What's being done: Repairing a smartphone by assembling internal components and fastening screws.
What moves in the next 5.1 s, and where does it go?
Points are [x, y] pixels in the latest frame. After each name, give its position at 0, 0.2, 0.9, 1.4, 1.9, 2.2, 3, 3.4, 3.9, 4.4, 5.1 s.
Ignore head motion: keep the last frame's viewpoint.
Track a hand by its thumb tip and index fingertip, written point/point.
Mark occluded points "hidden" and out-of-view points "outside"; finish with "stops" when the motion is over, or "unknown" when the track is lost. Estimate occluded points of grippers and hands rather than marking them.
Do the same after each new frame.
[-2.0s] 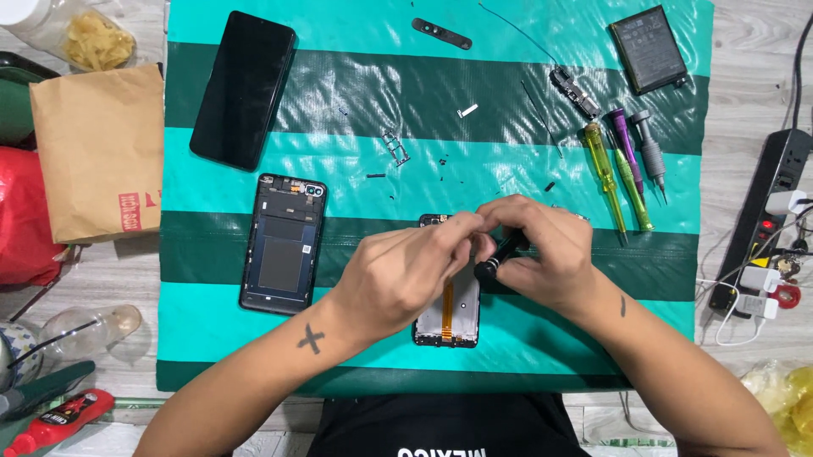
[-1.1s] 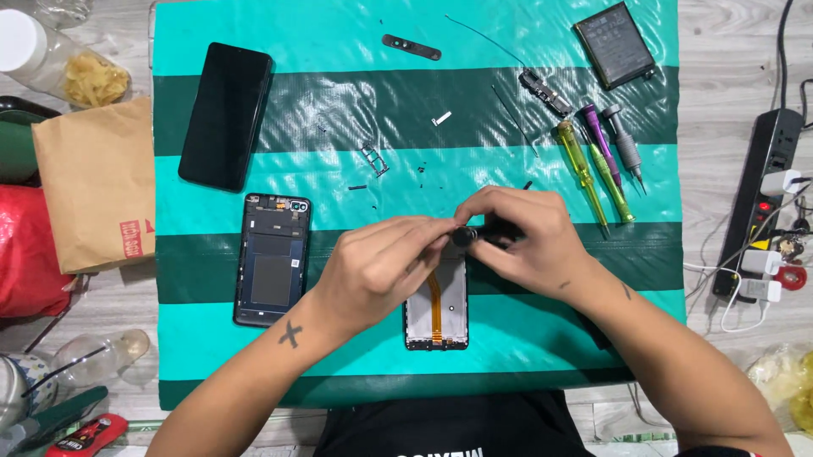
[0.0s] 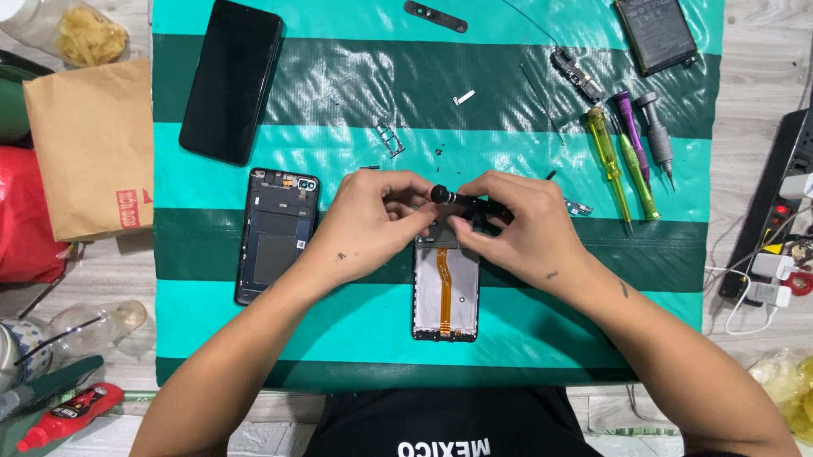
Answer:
black precision screwdriver: [465, 202] [463, 201] [451, 197] [451, 197] [449, 197] [451, 197] [452, 200] [454, 195] [476, 187] [460, 209] [474, 176]
left hand: [426, 210]/[439, 202] [415, 208]/[433, 180] [405, 219]/[411, 210] [403, 221]/[415, 214] [409, 220]/[419, 216] [408, 219]/[420, 214] [404, 218]/[424, 208] [403, 215]/[424, 208] [413, 221]/[421, 212] [413, 224]/[413, 220] [412, 219]/[424, 207]
right hand: [460, 215]/[459, 199] [459, 215]/[458, 199] [454, 219]/[454, 201] [455, 219]/[452, 200] [455, 219]/[452, 199] [455, 220]/[451, 197] [456, 223]/[451, 197] [461, 221]/[456, 193] [474, 205]/[464, 189] [464, 223]/[452, 206] [470, 196]/[463, 181]

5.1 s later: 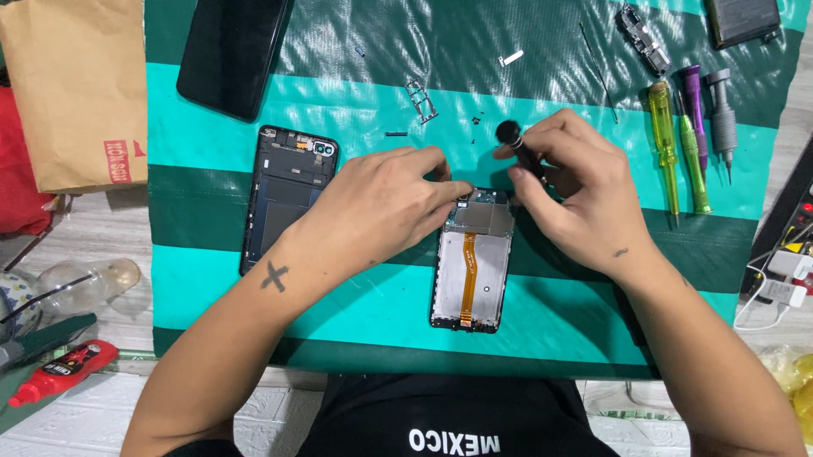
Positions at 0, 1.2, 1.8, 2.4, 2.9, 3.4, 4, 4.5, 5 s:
black precision screwdriver: [523, 154] [528, 181] [532, 182] [523, 190] [524, 182] [523, 179] [500, 175] [503, 177] [490, 176]
left hand: [445, 198]/[459, 186] [443, 204]/[456, 189] [442, 203]/[457, 189] [442, 203]/[456, 189] [440, 203]/[455, 188] [439, 203]/[456, 188] [465, 204]/[457, 183] stops
right hand: [516, 177]/[510, 159] [484, 197]/[496, 180] [487, 198]/[498, 181] [482, 201]/[492, 187] [483, 197]/[492, 179] [482, 194]/[493, 176] [501, 188]/[502, 138] [508, 183]/[499, 146] [503, 188]/[475, 141]

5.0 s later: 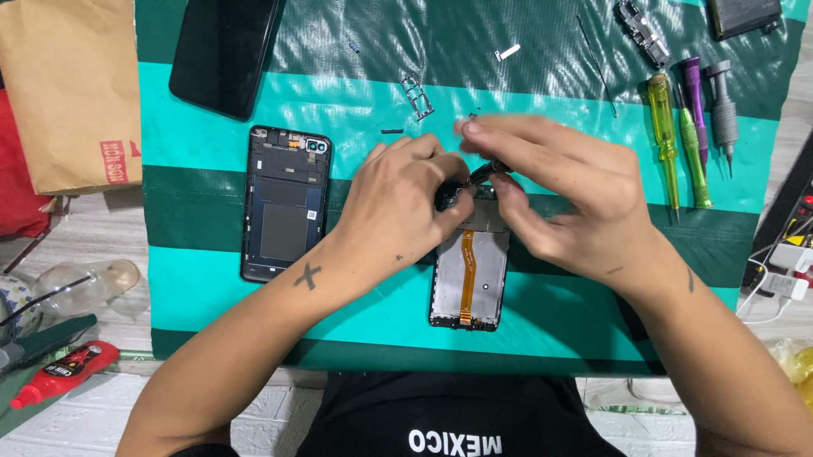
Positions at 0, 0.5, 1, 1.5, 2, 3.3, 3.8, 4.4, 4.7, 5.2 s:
black precision screwdriver: [486, 171] [478, 170] [482, 170] [471, 178] hidden [483, 164] [481, 167] [477, 169] [465, 186] [463, 182]
left hand: [464, 197]/[462, 174] [471, 199]/[464, 170] [473, 196]/[462, 177] [469, 195]/[462, 169] [458, 210]/[463, 171] [467, 203]/[471, 163] [475, 202]/[478, 162] [473, 200]/[473, 162] [470, 199]/[469, 175] [468, 201]/[468, 171]
right hand: [500, 184]/[469, 136] [477, 177]/[469, 140] [495, 182]/[470, 126] [485, 185]/[465, 148] [465, 192]/[460, 169] [488, 181]/[471, 128] [488, 185]/[466, 135] [491, 188]/[465, 139] [483, 195]/[458, 163] [475, 187]/[464, 156]

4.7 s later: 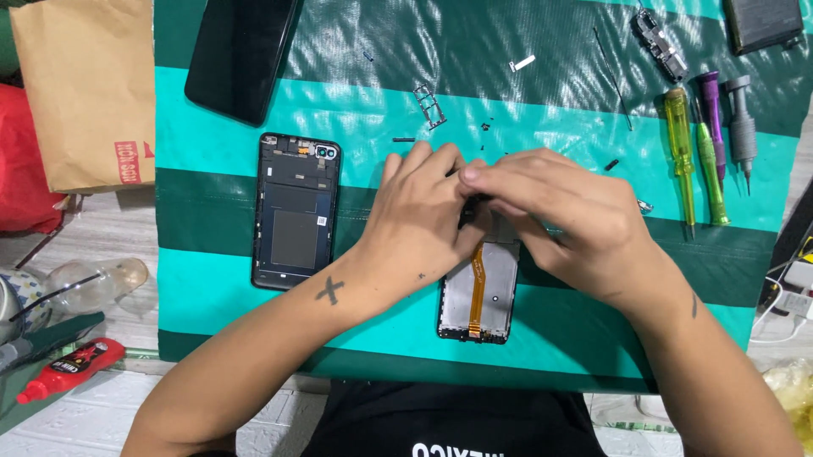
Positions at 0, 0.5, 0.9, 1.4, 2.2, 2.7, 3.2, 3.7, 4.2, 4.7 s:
black precision screwdriver: [478, 199] [476, 195] hidden hidden [507, 185] [589, 164] [536, 220] [536, 220] [535, 206] [539, 180]
left hand: [481, 210]/[481, 186] [479, 212]/[480, 183] [477, 218]/[479, 182] [478, 215]/[481, 188] [469, 229]/[473, 192] [469, 224]/[477, 193] [473, 219]/[468, 204] [471, 215]/[470, 198] [470, 226]/[476, 191] [465, 226]/[463, 199]
right hand: [495, 208]/[471, 177] [487, 200]/[478, 170] [478, 200]/[471, 172] [462, 238]/[446, 214] [506, 194]/[509, 169] [571, 175]/[551, 137] [540, 227]/[511, 208] [544, 229]/[509, 209] [543, 218]/[513, 196] [509, 194]/[531, 173]

